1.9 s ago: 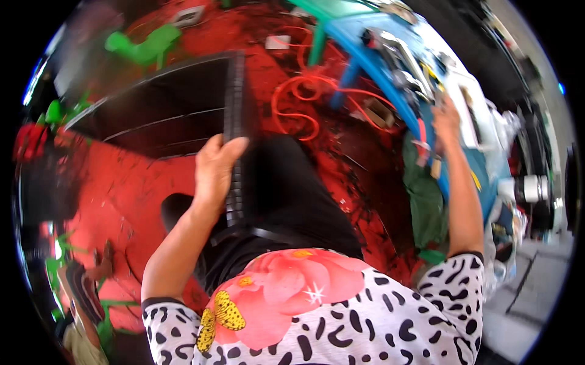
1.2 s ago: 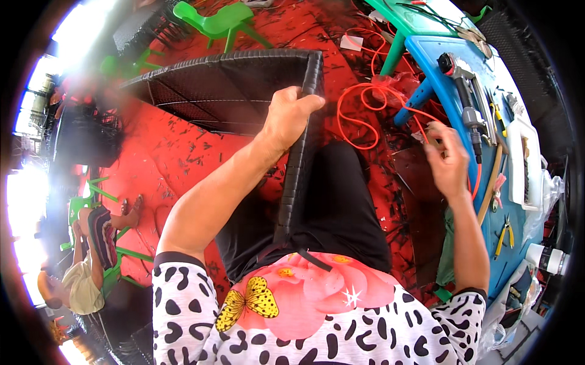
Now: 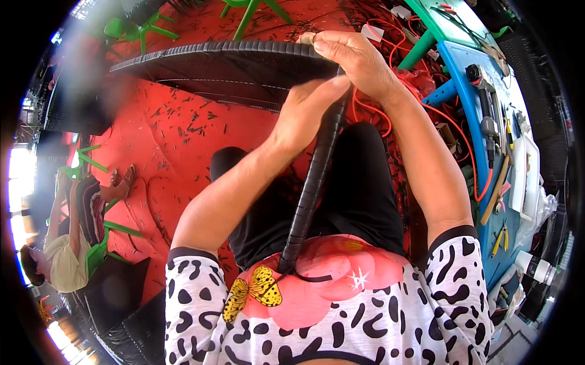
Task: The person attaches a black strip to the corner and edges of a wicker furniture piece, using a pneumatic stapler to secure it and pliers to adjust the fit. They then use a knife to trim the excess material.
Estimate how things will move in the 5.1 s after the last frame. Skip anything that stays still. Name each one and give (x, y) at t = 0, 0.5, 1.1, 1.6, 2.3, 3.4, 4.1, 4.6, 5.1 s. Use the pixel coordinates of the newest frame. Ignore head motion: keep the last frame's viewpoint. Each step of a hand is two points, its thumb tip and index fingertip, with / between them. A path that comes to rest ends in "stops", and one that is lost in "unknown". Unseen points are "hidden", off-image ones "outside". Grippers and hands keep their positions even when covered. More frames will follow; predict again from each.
black wicker furniture panel: (274, 80) (268, 81) (273, 76) (283, 80) (276, 88) (283, 90) (299, 117) (307, 116) (301, 91)
black wicker strip: (309, 278) (303, 273) (306, 271) (310, 273) (311, 278) (347, 240) (374, 212) (373, 224) (304, 203)
left hand: (339, 85)/(342, 101) (333, 98)/(335, 114) (337, 74)/(346, 82) (320, 118)/(333, 128) (327, 125)/(335, 137) (341, 162)/(340, 167) (342, 214)/(340, 176) (339, 205)/(336, 191) (287, 182)/(287, 160)
right hand: (318, 40)/(307, 42) (320, 49)/(301, 47) (342, 35)/(304, 44) (330, 50)/(315, 41) (332, 54)/(329, 36) (354, 42)/(361, 24) (336, 118)/(324, 106) (343, 131)/(337, 119) (310, 143)/(302, 116)

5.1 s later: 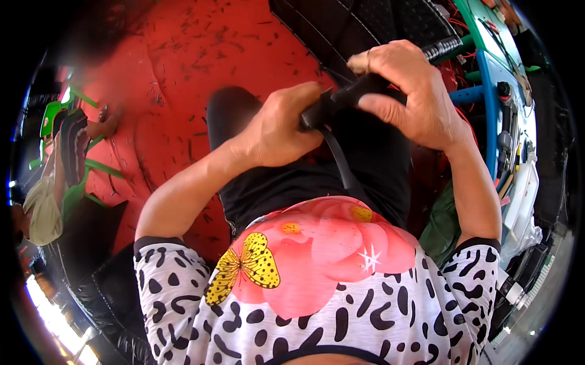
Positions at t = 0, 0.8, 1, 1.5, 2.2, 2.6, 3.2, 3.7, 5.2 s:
black wicker furniture panel: (366, 32) (363, 36) (360, 34) (360, 33) (360, 38) (355, 39) (351, 41) (349, 43) (342, 45)
black wicker strip: (336, 153) (328, 161) (326, 161) (327, 152) (328, 151) (326, 152) (322, 153) (319, 154) (319, 158)
left hand: (315, 127)/(323, 102) (312, 108)/(309, 114) (310, 106)/(309, 112) (311, 115)/(319, 101) (309, 106)/(326, 106) (314, 98)/(320, 109) (323, 95)/(327, 104) (304, 87)/(320, 91) (328, 89)/(332, 99)
right hand: (367, 87)/(362, 56) (350, 104)/(345, 77) (346, 104)/(346, 77) (338, 108)/(344, 81) (345, 103)/(347, 78) (348, 109)/(342, 81) (342, 107)/(342, 84) (345, 117)/(346, 89) (346, 109)/(343, 88)

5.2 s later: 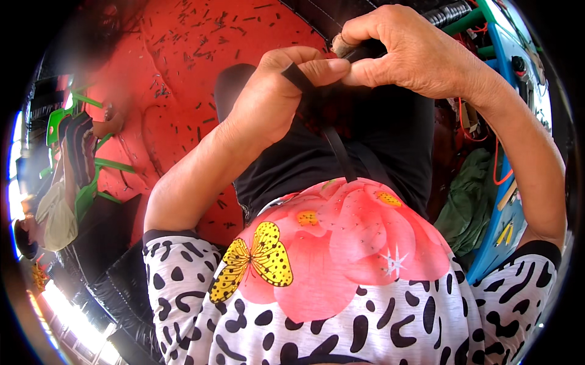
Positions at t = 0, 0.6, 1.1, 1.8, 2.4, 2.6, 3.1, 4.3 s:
black wicker furniture panel: (346, 11) (348, 15) (345, 11) (338, 16) (344, 13) (342, 11) (357, 3) (314, 48)
black wicker strip: (330, 135) (333, 130) (331, 127) (331, 124) (331, 125) (334, 126) (354, 142) (320, 63)
left hand: (335, 59)/(341, 71) (329, 65)/(334, 74) (316, 65)/(328, 75) (310, 69)/(325, 75) (291, 55)/(323, 71) (286, 75)/(317, 65) (323, 102)/(315, 67) (314, 73)/(310, 70)
right hand: (357, 78)/(352, 57) (373, 84)/(354, 53) (366, 84)/(354, 53) (335, 104)/(365, 58) (351, 93)/(354, 51) (359, 78)/(346, 37) (336, 99)/(331, 72) (329, 61)/(325, 56)

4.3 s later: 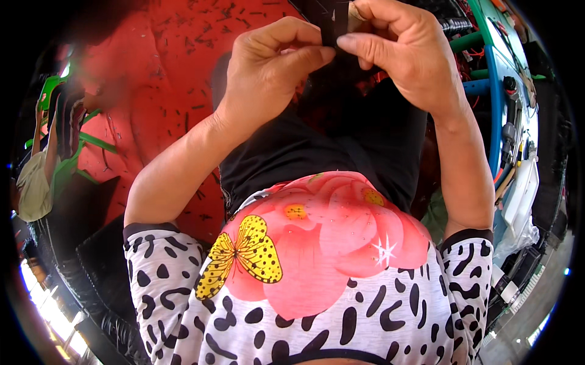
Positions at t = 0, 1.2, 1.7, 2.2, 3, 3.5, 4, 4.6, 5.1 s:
black wicker furniture panel: (334, 27) (356, 89) (382, 22) (367, 18) (395, 42) (391, 33) (380, 22) (361, 20) (380, 25)
black wicker strip: (336, 41) (323, 21) (337, 61) (344, 64) (351, 80) (326, 86) (334, 79) (340, 79) (311, 53)
left hand: (327, 51)/(324, 48) (310, 22)/(308, 21) (311, 64)/(308, 66) (307, 59)/(315, 47) (312, 52)/(327, 32) (310, 53)/(316, 43) (308, 65)/(315, 47) (309, 73)/(312, 57) (302, 71)/(304, 52)
right hand: (347, 38)/(344, 34) (339, 21)/(345, 24) (345, 77)/(350, 59) (355, 71)/(357, 59) (348, 84)/(347, 71) (334, 99)/(339, 88) (340, 104)/(345, 93) (347, 89)/(352, 78) (354, 111)/(358, 90)

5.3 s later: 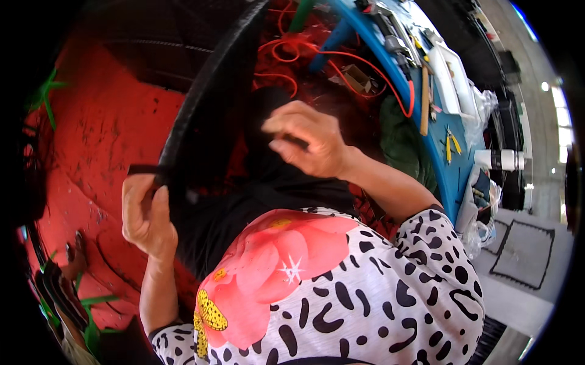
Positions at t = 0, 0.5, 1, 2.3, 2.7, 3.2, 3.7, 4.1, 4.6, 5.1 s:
black wicker furniture panel: (197, 78) (205, 75) (172, 92) (144, 125) (146, 127) (145, 132) (145, 133) (147, 132) (152, 130) (153, 127)
black wicker strip: (148, 170) (128, 188) (199, 178) (194, 187) (194, 185) (190, 186) (189, 189) (193, 192) (222, 188) (226, 187)
knife with cloth-wrapped handle: (433, 102) (431, 104) (442, 100) (216, 83) (220, 75) (242, 77) (263, 110) (282, 145) (241, 174) (225, 178)
left hand: (157, 187)/(153, 176) (142, 200)/(139, 188) (167, 182)/(155, 173) (180, 181)/(160, 169) (186, 182)/(163, 169) (187, 185)/(163, 170) (181, 183)/(161, 170) stops
right hand: (280, 139)/(273, 126) (434, 106)/(436, 104) (440, 96)/(439, 97) (208, 52)/(184, 53) (209, 57)/(185, 60) (222, 54)/(193, 56) (277, 114)/(230, 108) (281, 161)/(275, 150) (271, 186)/(244, 166) (268, 181)/(234, 161)

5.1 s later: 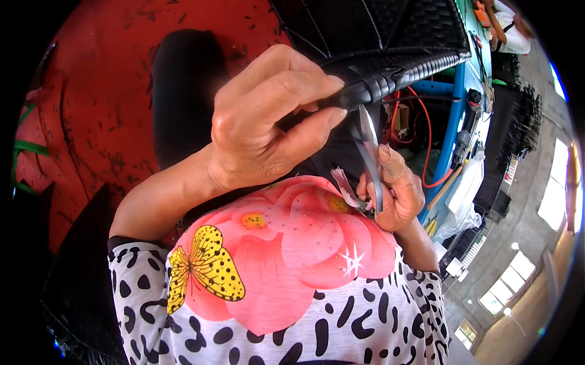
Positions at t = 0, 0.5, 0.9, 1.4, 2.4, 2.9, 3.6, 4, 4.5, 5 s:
black wicker furniture panel: (386, 41) (392, 44) (389, 39) (383, 38) (432, 79) (423, 77) (420, 66) (419, 65) (403, 46) (396, 41)
black wicker strip: (367, 160) (359, 156) (358, 156) (373, 155) (381, 150) (387, 152) (366, 138) (372, 106) (379, 66) (368, 123)
knife with cloth-wrapped handle: (372, 151) (362, 140) (362, 137) (382, 147) (378, 129) (383, 143) (392, 172) (378, 148) (392, 143) (469, 81)
left hand: (325, 107)/(335, 80) (331, 103)/(338, 78) (330, 102)/(336, 76) (325, 105)/(338, 79) (359, 89)/(394, 66) (346, 82)/(396, 49) (340, 77)/(385, 52) (347, 78)/(395, 60) (330, 75)/(348, 55) (323, 74)/(340, 62)
right hand: (375, 175)/(379, 140) (358, 161)/(369, 130) (363, 163)/(371, 127) (395, 182)/(392, 131) (390, 165)/(387, 122) (388, 179)/(393, 140) (418, 169)/(367, 130) (392, 162)/(371, 127) (413, 162)/(385, 123) (488, 110)/(481, 71)

